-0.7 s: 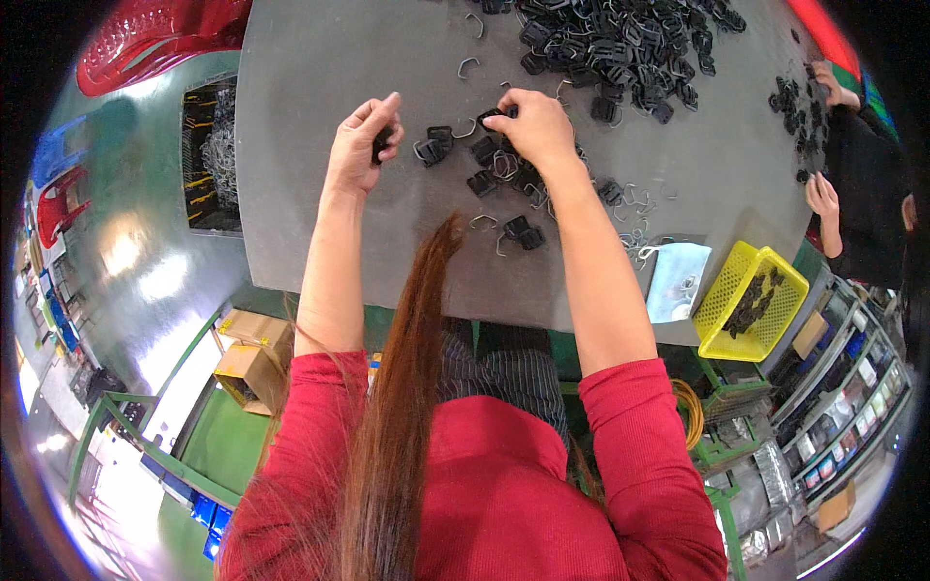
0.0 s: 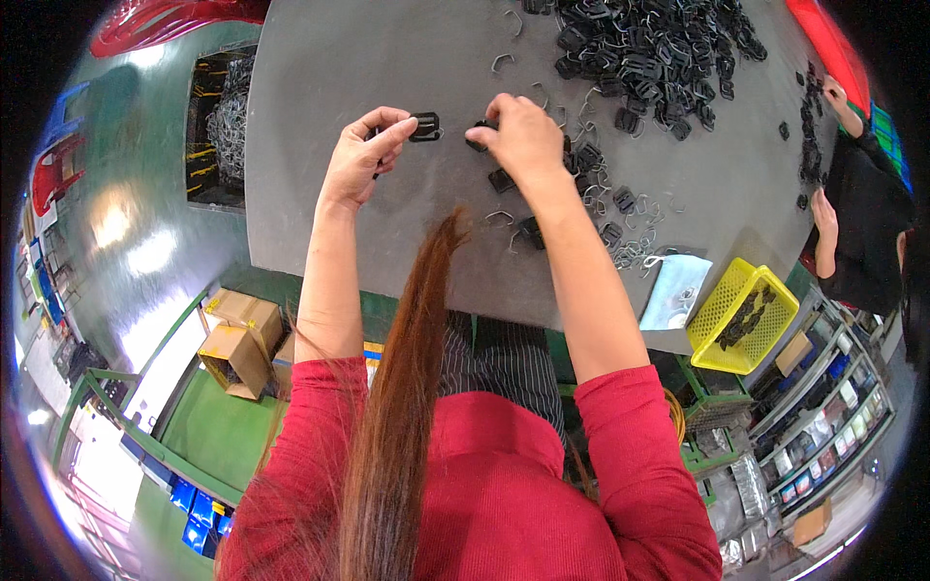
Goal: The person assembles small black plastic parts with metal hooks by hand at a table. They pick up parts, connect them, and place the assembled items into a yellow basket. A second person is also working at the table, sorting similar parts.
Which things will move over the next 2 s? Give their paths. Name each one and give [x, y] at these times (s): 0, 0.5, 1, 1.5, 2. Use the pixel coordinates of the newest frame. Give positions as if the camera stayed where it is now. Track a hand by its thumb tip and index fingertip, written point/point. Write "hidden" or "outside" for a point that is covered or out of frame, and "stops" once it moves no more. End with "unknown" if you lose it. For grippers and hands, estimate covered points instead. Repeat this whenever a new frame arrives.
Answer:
bunch of black plastic parts: [376, 151] [418, 159] [488, 181] [445, 188] [738, 301]
bunch of black plastic parts: [481, 135] [539, 136] [596, 177] [557, 149] [746, 319]
left hand: [415, 123]/[410, 127] [445, 126]/[444, 138] [513, 187]/[493, 174] [486, 182]/[473, 185] [744, 304]/[733, 290]
right hand: [476, 134]/[495, 122] [517, 139]/[533, 133] [563, 167]/[571, 164] [544, 160]/[552, 150] [746, 307]/[744, 305]

